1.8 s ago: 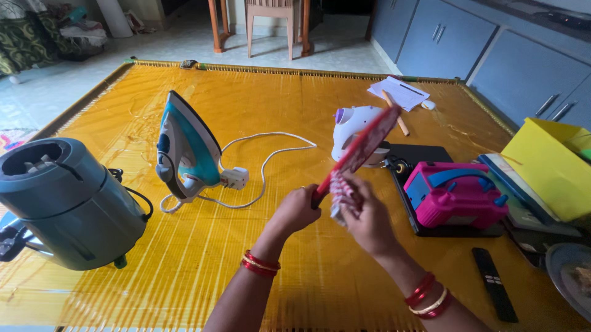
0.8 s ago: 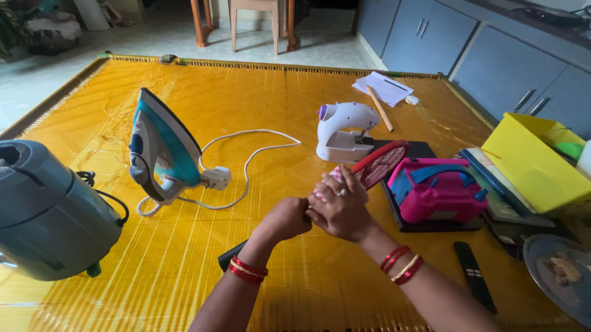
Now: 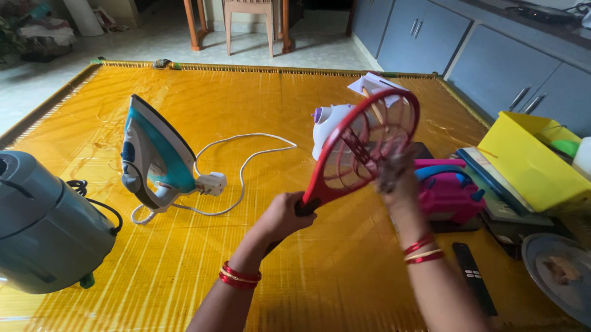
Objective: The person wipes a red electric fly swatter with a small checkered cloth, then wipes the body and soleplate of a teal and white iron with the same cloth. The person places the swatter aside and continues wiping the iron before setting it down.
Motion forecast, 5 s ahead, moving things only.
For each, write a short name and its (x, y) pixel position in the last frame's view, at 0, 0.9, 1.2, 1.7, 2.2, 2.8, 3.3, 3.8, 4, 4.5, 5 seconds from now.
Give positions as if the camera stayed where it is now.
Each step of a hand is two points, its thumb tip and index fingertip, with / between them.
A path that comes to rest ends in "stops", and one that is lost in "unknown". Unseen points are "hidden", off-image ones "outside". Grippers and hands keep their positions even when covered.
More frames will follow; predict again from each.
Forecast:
red electric fly swatter: (332, 175) (329, 165) (313, 186) (303, 218) (300, 223) stops
red and white checkered cloth: (390, 168) (325, 219) (355, 245) (321, 190) (288, 226) (293, 204) (357, 194) (371, 216) (369, 213) (351, 258) (289, 204)
left hand: (314, 217)/(313, 201) (310, 216)/(306, 208) (281, 215)/(272, 195) (268, 239)/(263, 221) (265, 246)/(253, 233) (288, 233)/(284, 219) (286, 233)/(283, 222) (286, 246)/(286, 221) (286, 245)/(283, 221) (286, 246)/(277, 223) (281, 246)/(277, 229)
right hand: (413, 150)/(389, 156) (330, 190)/(320, 198) (346, 232)/(341, 226) (316, 188)/(324, 174) (301, 230)/(285, 224) (301, 198)/(288, 200) (355, 193)/(348, 188) (381, 223)/(371, 211) (377, 218)/(370, 206) (356, 268)/(350, 252) (297, 213)/(287, 201)

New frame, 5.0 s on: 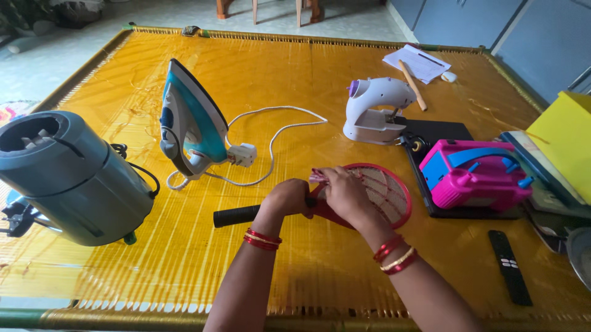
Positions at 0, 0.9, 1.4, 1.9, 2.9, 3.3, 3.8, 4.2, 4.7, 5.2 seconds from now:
red and white checkered cloth: (319, 176) (380, 198) (360, 184) (377, 197) (370, 199) (363, 183) (370, 183) (375, 179) (358, 200) (402, 159)
left hand: (308, 217)/(305, 201) (367, 198)/(366, 182) (354, 173)/(346, 175) (369, 189)/(357, 182) (369, 202)/(374, 195) (357, 181)/(364, 176) (357, 171)/(355, 176) (367, 186)/(368, 182) (356, 181)/(358, 177) (326, 207)/(318, 180)
right hand: (327, 186)/(318, 173) (392, 185)/(373, 180) (369, 208)/(376, 181) (393, 186)/(386, 189) (378, 167)/(379, 147) (390, 179)/(389, 177) (389, 172)/(374, 165) (386, 176)/(385, 165) (367, 196)/(382, 165) (402, 170)/(414, 164)

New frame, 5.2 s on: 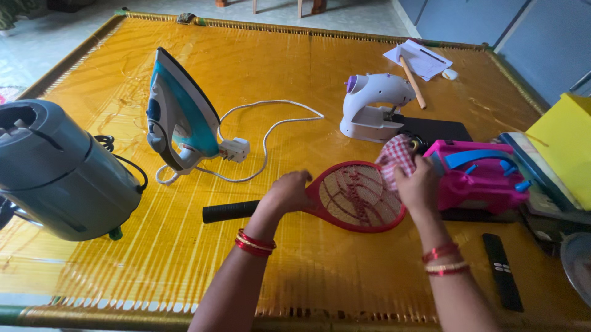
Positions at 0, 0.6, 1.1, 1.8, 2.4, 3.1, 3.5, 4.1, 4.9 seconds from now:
red and white checkered cloth: (396, 159) (315, 180) (395, 214) (365, 161) (337, 217) (326, 174) (394, 176) (354, 202) (346, 216)
left hand: (317, 206)/(310, 178) (302, 217)/(298, 198) (305, 217)/(296, 197) (312, 213)/(302, 197) (313, 214)/(302, 197) (313, 214)/(305, 196) (313, 216)/(300, 196) (312, 216)/(302, 200) (302, 216)/(301, 199)
right hand: (396, 169)/(408, 164) (320, 193)/(310, 183) (416, 226)/(395, 209) (377, 172)/(360, 158) (343, 231)/(332, 223) (327, 184)/(314, 178) (398, 186)/(388, 169) (368, 222)/(346, 210) (361, 239)/(349, 232)

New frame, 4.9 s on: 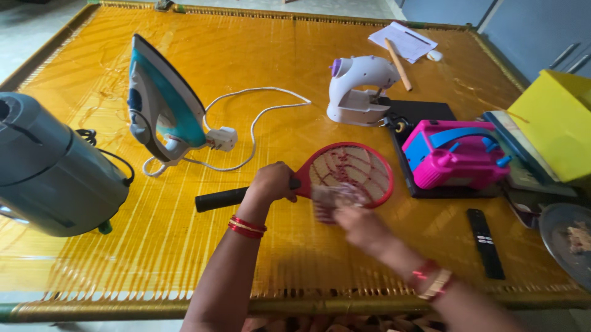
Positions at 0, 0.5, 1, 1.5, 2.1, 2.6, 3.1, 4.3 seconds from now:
red electric fly swatter: (313, 181) (314, 182) (312, 182) (315, 181) (314, 178) (316, 178) (324, 158) (332, 158)
red and white checkered cloth: (334, 200) (304, 180) (341, 199) (315, 158) (385, 177) (316, 198) (399, 135) (340, 133)
left hand: (291, 202)/(290, 185) (289, 200)/(293, 179) (292, 200)/(289, 184) (296, 200)/(288, 184) (300, 196)/(288, 180) (295, 191)/(292, 178) (308, 173)/(304, 172) (311, 185)/(306, 170)
right hand: (349, 221)/(337, 215) (316, 187)/(297, 171) (362, 203)/(342, 193) (310, 166)/(303, 158) (384, 184)/(384, 186) (305, 208)/(302, 196) (414, 157)/(408, 123) (332, 141)/(327, 131)

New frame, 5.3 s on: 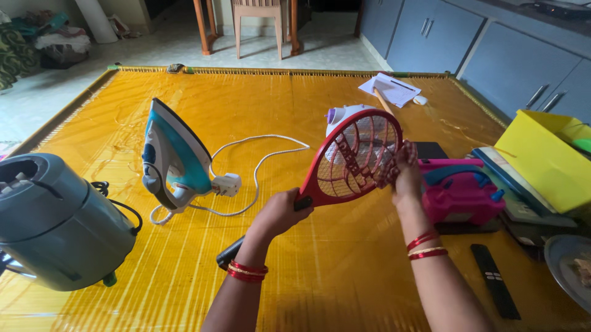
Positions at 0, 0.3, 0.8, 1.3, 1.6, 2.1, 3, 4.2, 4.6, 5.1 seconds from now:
red electric fly swatter: (325, 183) (323, 180) (330, 177) (330, 194) (332, 195) (328, 192) (329, 195) (320, 187) (326, 191) (326, 193)
red and white checkered cloth: (392, 169) (368, 181) (322, 212) (424, 136) (351, 149) (399, 138) (395, 162) (348, 214) (410, 135) (316, 190)
left hand: (312, 209)/(302, 202) (309, 211)/(301, 197) (307, 218)/(304, 204) (315, 223)/(306, 205) (316, 219)/(313, 209) (311, 220)/(308, 210) (310, 221)/(307, 210) (303, 217)/(299, 202) (307, 219)/(304, 206) (307, 219)/(303, 211)
right hand: (402, 152)/(403, 144) (380, 163)/(370, 168) (323, 199)/(319, 197) (416, 144)/(440, 125) (349, 168)/(341, 152) (410, 161)/(399, 138) (390, 167)/(404, 141) (348, 228)/(339, 207) (412, 140)/(413, 108) (318, 212)/(303, 198)

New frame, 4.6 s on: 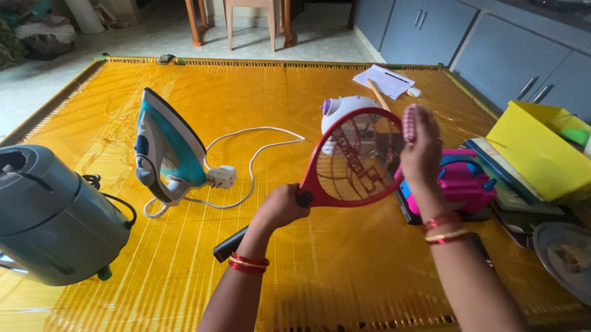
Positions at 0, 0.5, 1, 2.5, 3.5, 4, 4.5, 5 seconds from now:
red electric fly swatter: (325, 182) (325, 184) (327, 191) (315, 212) (309, 212) (302, 215) (309, 214) (308, 204)
red and white checkered cloth: (409, 125) (315, 180) (360, 154) (300, 206) (296, 205) (216, 244) (308, 211) (221, 242)
left hand: (306, 210)/(303, 197) (306, 210)/(302, 202) (310, 215)/(306, 207) (249, 249)/(240, 227) (234, 256)/(222, 232) (234, 252)/(201, 212) (238, 255)/(228, 247) (211, 224)/(224, 250)
right hand: (411, 130)/(413, 98) (318, 203)/(303, 188) (357, 168)/(352, 145) (297, 216)/(292, 198) (301, 216)/(286, 202) (217, 253)/(202, 238) (321, 217)/(305, 200) (226, 264)/(212, 240)

